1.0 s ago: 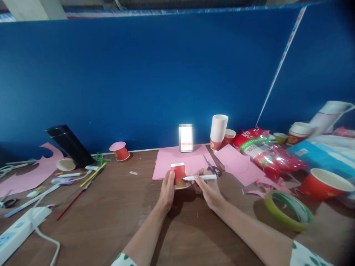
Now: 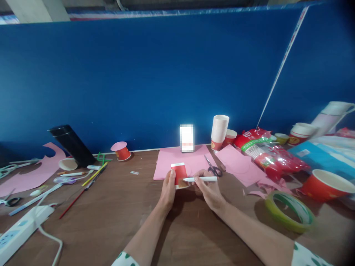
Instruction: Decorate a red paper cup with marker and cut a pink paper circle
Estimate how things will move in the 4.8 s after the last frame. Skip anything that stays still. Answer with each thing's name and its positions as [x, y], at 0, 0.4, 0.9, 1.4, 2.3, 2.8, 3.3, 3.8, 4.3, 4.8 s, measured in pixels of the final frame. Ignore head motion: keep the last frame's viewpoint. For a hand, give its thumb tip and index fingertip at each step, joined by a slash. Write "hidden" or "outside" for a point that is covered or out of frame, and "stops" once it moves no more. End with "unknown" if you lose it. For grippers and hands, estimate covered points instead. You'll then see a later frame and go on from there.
white marker: [201, 179] [201, 179] [200, 179] [200, 179] [200, 180] [211, 173] [197, 181] stops
right hand: [194, 175]/[196, 180] [194, 175]/[195, 179] [194, 175]/[195, 180] [194, 176]/[195, 180] [193, 177]/[195, 182] [204, 168]/[200, 169] [192, 179]/[188, 171] stops

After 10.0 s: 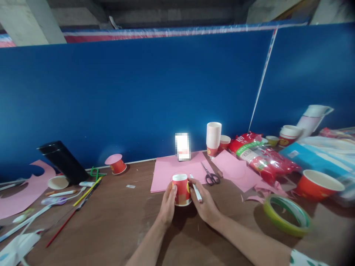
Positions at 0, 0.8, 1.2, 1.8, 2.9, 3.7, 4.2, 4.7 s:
white marker: [196, 189] [196, 189] [196, 190] [196, 190] [203, 186] [203, 192] [203, 187] [203, 188]
right hand: [192, 189]/[188, 180] [191, 189]/[187, 180] [191, 189]/[187, 180] [191, 189]/[187, 179] [198, 185]/[193, 174] [197, 192]/[191, 185] [199, 187]/[194, 182] [198, 187]/[193, 184]

